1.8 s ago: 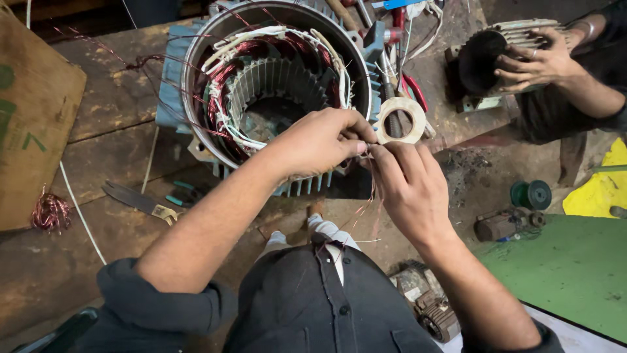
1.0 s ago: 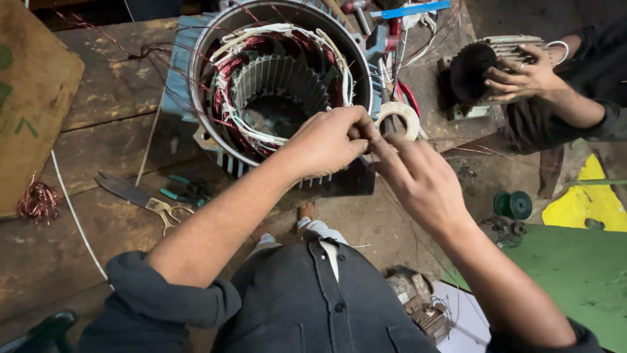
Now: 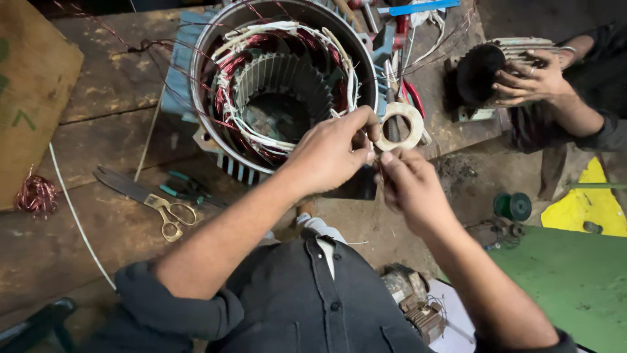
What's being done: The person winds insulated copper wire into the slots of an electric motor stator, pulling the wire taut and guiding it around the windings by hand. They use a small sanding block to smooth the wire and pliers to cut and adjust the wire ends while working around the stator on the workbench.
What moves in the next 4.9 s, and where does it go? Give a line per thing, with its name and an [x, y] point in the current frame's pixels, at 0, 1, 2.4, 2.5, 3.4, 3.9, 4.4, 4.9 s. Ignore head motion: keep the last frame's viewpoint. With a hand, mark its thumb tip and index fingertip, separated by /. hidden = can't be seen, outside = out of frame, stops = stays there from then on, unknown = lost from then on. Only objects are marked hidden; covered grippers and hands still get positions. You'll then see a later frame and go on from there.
copper wire ends: [377, 165] [393, 159] [386, 159] [389, 165] [381, 159] [373, 167] stops
left hand: [371, 151]/[368, 134] [371, 154]/[368, 139] [352, 153]/[341, 141] [354, 152]/[343, 141] [361, 153]/[354, 138] [336, 184]/[331, 173] [242, 221]/[222, 226] [201, 192]/[176, 205]
right hand: [376, 166]/[379, 149] [402, 180]/[402, 165] [375, 178]/[373, 160] [370, 176]/[369, 163] [390, 171]/[382, 179] [385, 170]/[389, 160] [356, 151]/[358, 128] [426, 114]/[429, 109]

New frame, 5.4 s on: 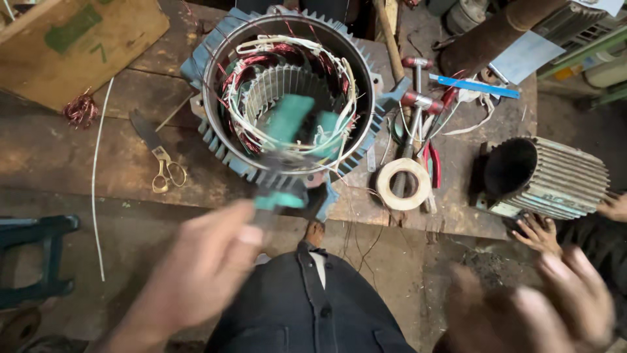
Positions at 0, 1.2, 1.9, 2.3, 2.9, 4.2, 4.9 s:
green-handled snips: [282, 172] [366, 214] [334, 195] [329, 187] [379, 213] [329, 249] [235, 244]
copper wire ends: [353, 211] [326, 238] [325, 229] [316, 232] [95, 204] hidden hidden
left hand: [256, 228]/[254, 229] [325, 215]/[318, 208] [324, 215]/[318, 202] [320, 235]/[320, 216] [90, 204]/[102, 196] [284, 288]/[290, 247] [235, 273]/[233, 260]
right hand: [435, 252]/[492, 264] [374, 230]/[365, 201] [340, 208]/[342, 204] [333, 204]/[343, 212] [379, 230]/[367, 224] [346, 274]/[321, 252] [418, 144]/[428, 142]

